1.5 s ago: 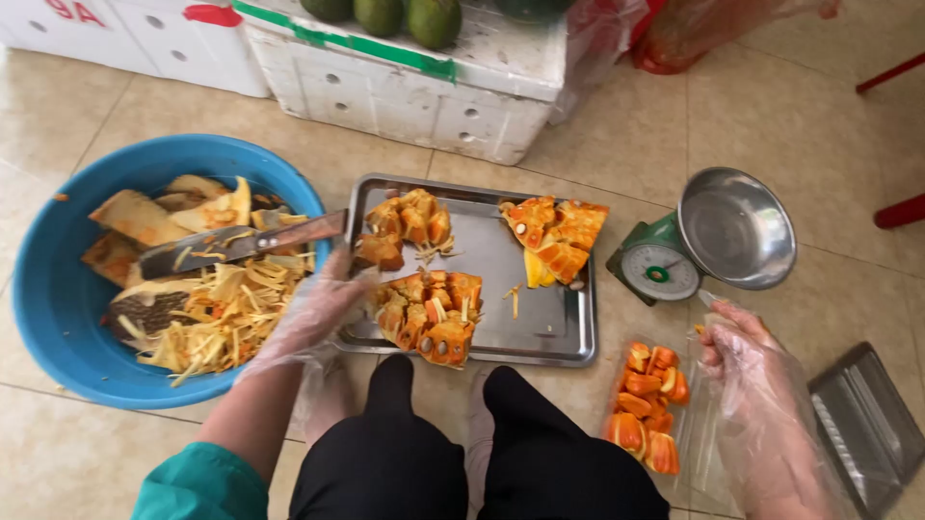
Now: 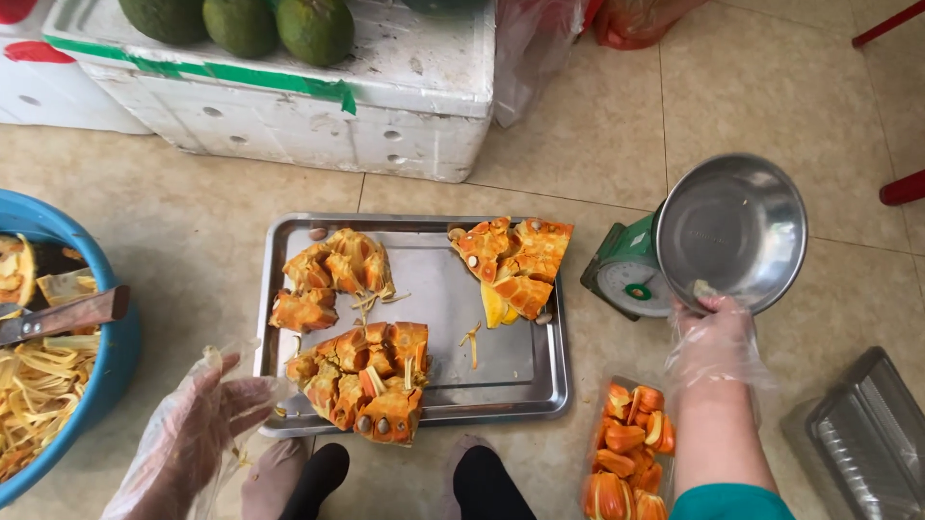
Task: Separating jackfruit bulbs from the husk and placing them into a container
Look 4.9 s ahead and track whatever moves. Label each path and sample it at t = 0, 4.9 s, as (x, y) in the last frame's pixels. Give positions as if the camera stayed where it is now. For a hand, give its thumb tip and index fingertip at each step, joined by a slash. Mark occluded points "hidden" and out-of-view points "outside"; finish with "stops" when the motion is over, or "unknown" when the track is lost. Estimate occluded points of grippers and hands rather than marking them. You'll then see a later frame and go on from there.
metal tray: (415, 324) (279, 116)
triangular jackfruit wedge: (515, 260) (348, 65)
large jackfruit section with exposed seeds: (366, 378) (236, 145)
green kitchen scale with steel bowl: (701, 246) (385, 5)
left hand: (216, 355)/(244, 357) (162, 102)/(165, 118)

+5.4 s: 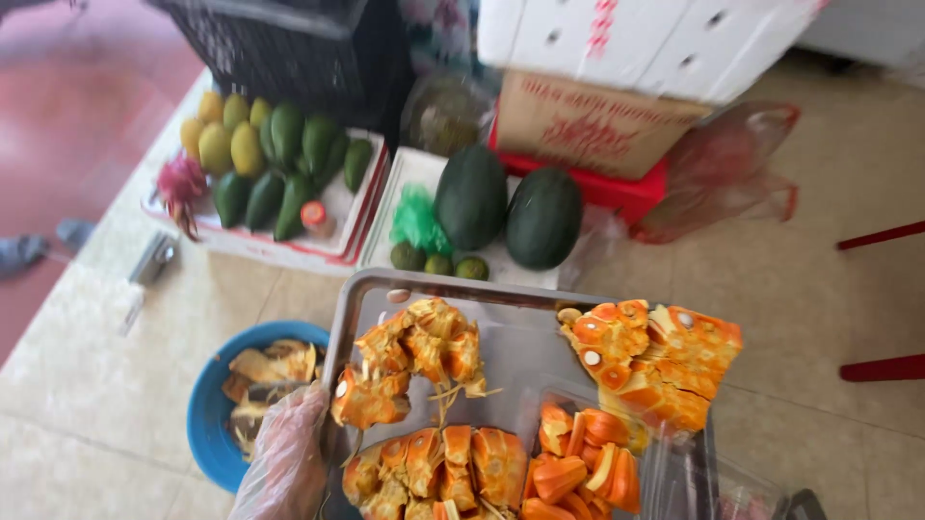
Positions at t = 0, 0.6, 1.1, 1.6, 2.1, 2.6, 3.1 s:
metal tray: (517, 426) outside outside outside outside outside outside
triangular jackfruit wedge: (653, 358) (678, 489) outside outside outside (765, 519) (769, 451)
large jackfruit section with exposed seeds: (437, 477) outside outside outside outside outside outside
left hand: (319, 400)/(334, 408) outside outside outside outside outside outside

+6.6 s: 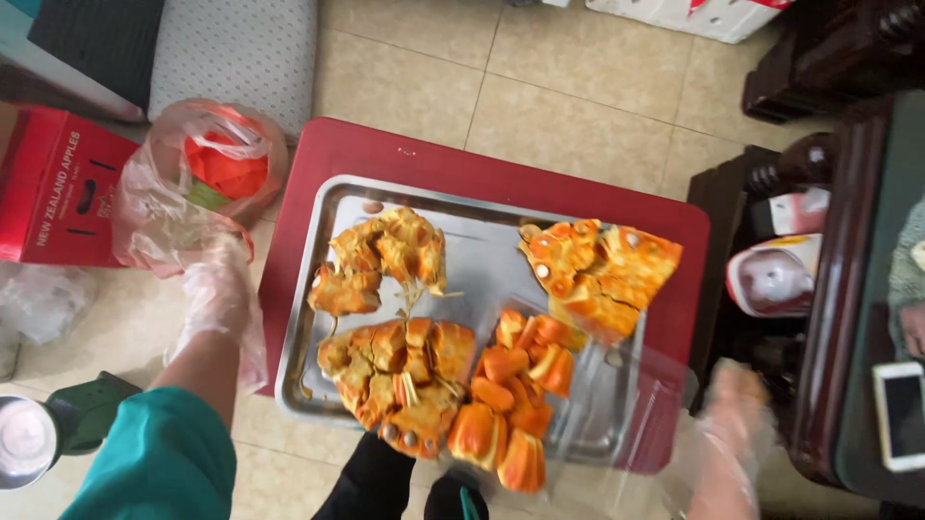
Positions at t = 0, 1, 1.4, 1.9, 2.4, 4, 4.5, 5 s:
metal tray: (470, 321) (470, 321) (472, 319) (467, 323) (446, 291) (423, 272) stops
clear plastic clamshell container of jackfruit bulbs: (542, 404) (538, 381) (550, 387) (543, 397) (528, 369) (559, 367) (571, 374) (567, 381)
triangular jackfruit wedge: (600, 274) (600, 274) (600, 274) (600, 274) (585, 246) (555, 224) stops
large jackfruit section with exposed seeds: (397, 380) (397, 380) (397, 380) (397, 380) (382, 340) (359, 329) stops
left hand: (196, 301)/(190, 273) (265, 434)/(184, 392) (314, 385)/(315, 380) (296, 381)/(297, 384) (281, 342)/(276, 346) (461, 414)/(472, 408) (480, 399)/(500, 390) (488, 369)/(470, 348)
right hand: (728, 372)/(726, 385) (549, 456)/(538, 457) (602, 489)/(567, 477) (637, 500)/(603, 463) (608, 471)/(582, 431) (632, 463)/(636, 439) (653, 458)/(637, 432) (768, 470)/(776, 464)

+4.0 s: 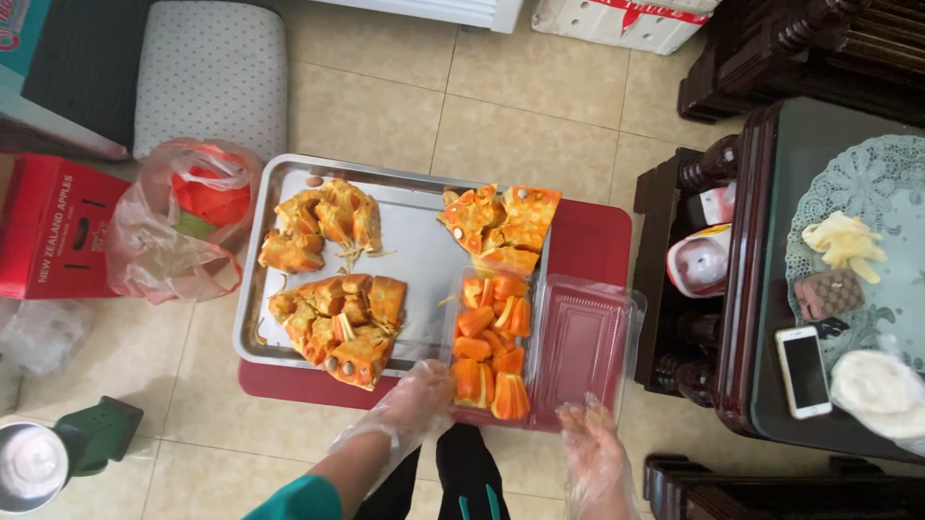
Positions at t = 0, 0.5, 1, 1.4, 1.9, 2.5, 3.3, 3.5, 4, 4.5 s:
clear plastic clamshell container of jackfruit bulbs: (520, 347) (528, 350) (518, 352) (508, 352) (506, 351) (517, 354) (527, 319) stops
triangular jackfruit wedge: (503, 225) (503, 225) (503, 225) (502, 225) (426, 230) stops
left hand: (439, 393)/(448, 388) (450, 374)/(468, 367) (453, 347)/(440, 333) (458, 307)/(456, 286) (464, 322)/(484, 313) (474, 317)/(481, 305) (431, 335)/(398, 299) (366, 400)/(276, 365) (226, 443)/(252, 422) (38, 388)/(91, 336)
right hand: (586, 421)/(589, 401) (603, 415)/(591, 396) (680, 409)/(690, 405) (526, 226)/(552, 205) (441, 201)/(461, 164) (598, 331)/(611, 329) (672, 312)/(691, 306) (641, 315)/(642, 307) (581, 374)/(581, 365) (423, 405)/(429, 401)

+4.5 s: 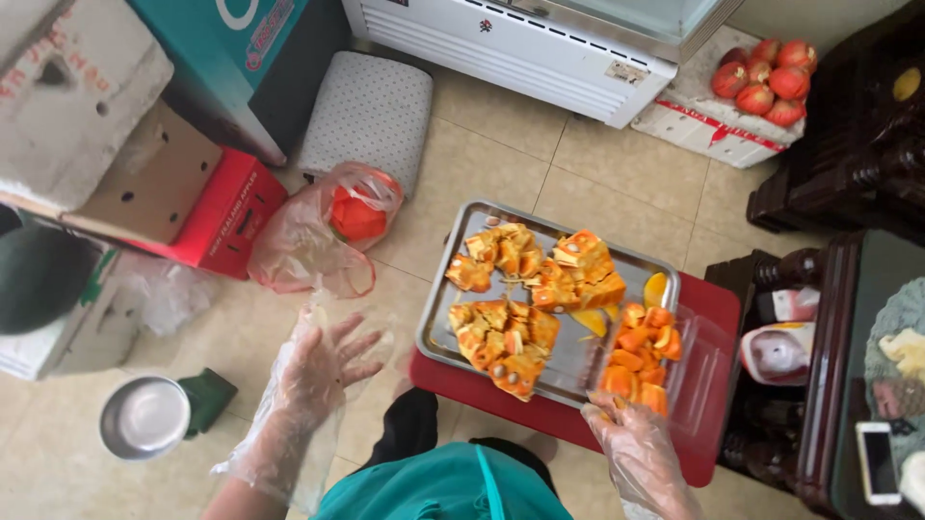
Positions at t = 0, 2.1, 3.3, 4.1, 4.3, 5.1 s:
left hand: (319, 333)/(328, 303) (320, 378)/(335, 393) (392, 259)/(397, 255) (432, 297)/(414, 291) (456, 322)/(447, 311) (520, 318)/(521, 319)
right hand: (593, 411)/(590, 410) (644, 281)/(643, 281) (380, 364)/(386, 327) (497, 344)/(521, 318) (507, 345)/(515, 332) (532, 306)/(542, 287)

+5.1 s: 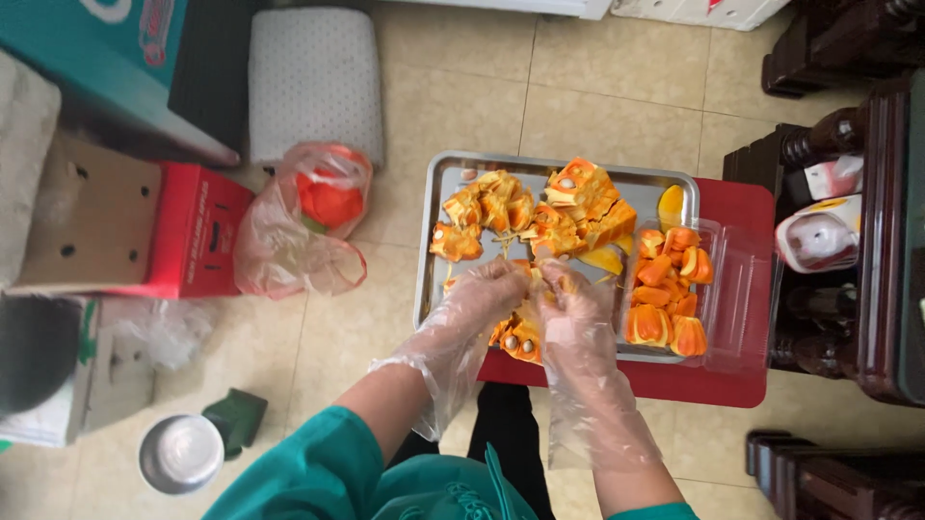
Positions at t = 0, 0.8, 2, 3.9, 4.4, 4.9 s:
large jackfruit section with exposed seeds: (516, 311) (530, 315) (529, 305) (525, 292) (509, 302) (512, 303)
left hand: (527, 287)/(529, 287) (534, 295)/(537, 298) (518, 303)/(534, 306) (572, 285)/(551, 269) (500, 310)/(483, 302) (469, 311)/(452, 302)
right hand: (535, 279)/(543, 252) (564, 297)/(566, 268) (534, 309)/(521, 283) (675, 294)/(713, 262) (686, 292)/(691, 291) (682, 292)/(699, 253)

